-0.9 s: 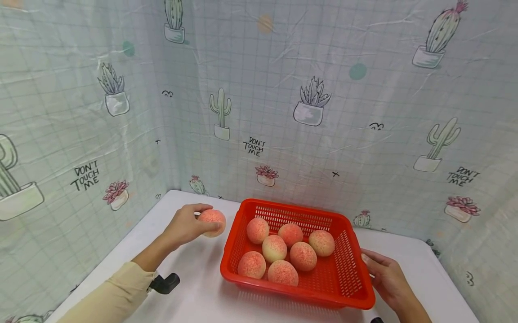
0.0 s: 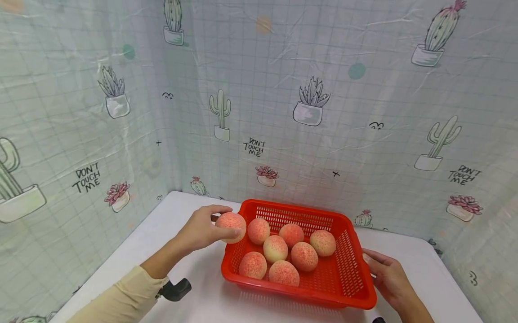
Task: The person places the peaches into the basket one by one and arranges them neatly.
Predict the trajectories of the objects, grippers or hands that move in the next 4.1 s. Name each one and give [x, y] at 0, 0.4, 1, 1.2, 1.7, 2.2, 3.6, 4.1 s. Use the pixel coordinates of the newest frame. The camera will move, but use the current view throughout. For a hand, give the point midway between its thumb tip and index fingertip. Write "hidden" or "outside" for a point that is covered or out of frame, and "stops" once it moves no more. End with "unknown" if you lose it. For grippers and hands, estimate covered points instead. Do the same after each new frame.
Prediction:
pink peach: [231, 227] [242, 231] [263, 236] [271, 242] [284, 251] [301, 260] [322, 271] [327, 274]
left hand: [234, 221] [246, 225] [268, 233] [276, 238] [291, 248] [306, 258] [330, 269] [336, 273]

